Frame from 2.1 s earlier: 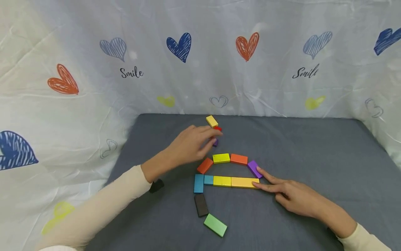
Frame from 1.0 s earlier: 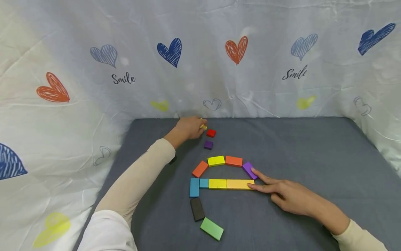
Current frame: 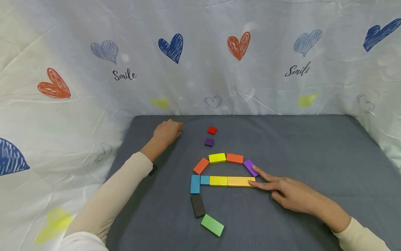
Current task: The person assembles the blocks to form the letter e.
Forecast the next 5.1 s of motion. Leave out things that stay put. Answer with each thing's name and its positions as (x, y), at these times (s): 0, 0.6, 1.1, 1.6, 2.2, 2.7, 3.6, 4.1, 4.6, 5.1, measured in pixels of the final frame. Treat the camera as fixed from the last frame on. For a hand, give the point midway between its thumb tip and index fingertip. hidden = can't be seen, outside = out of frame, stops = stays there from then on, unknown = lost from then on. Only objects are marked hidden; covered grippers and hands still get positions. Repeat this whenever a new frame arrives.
pale yellow rectangular block: hidden (167, 140) (163, 152) (201, 176) (234, 230) stops
left hand: (179, 133) (164, 142) (161, 155) (197, 181) (232, 233) (233, 236) (233, 236) (232, 236) (233, 224) (219, 180)

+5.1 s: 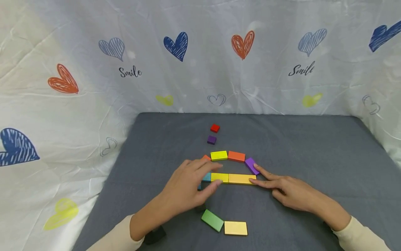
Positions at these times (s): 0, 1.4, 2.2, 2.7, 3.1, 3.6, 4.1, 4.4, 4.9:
small purple square block: (212, 140) (212, 140) (209, 140) (199, 142) (191, 147) (202, 151) (232, 189) (245, 209) (257, 227)
left hand: (220, 176) (209, 138) (209, 141) (199, 143) (191, 148) (202, 154) (233, 191) (246, 213) (257, 231)

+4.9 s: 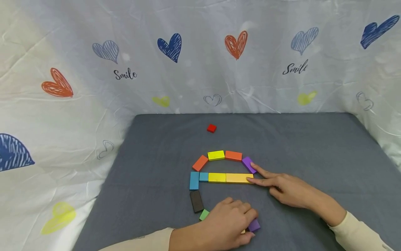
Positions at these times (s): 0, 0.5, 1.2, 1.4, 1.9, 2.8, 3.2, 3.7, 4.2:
left hand: (254, 229) (253, 231) (253, 230) (253, 229) (250, 215) (205, 127) (205, 125) (212, 131) (213, 129)

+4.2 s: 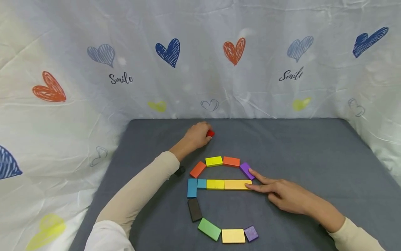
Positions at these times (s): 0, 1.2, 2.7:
small red square block: (210, 134) (218, 145) (253, 215)
left hand: (211, 134) (218, 148) (246, 215)

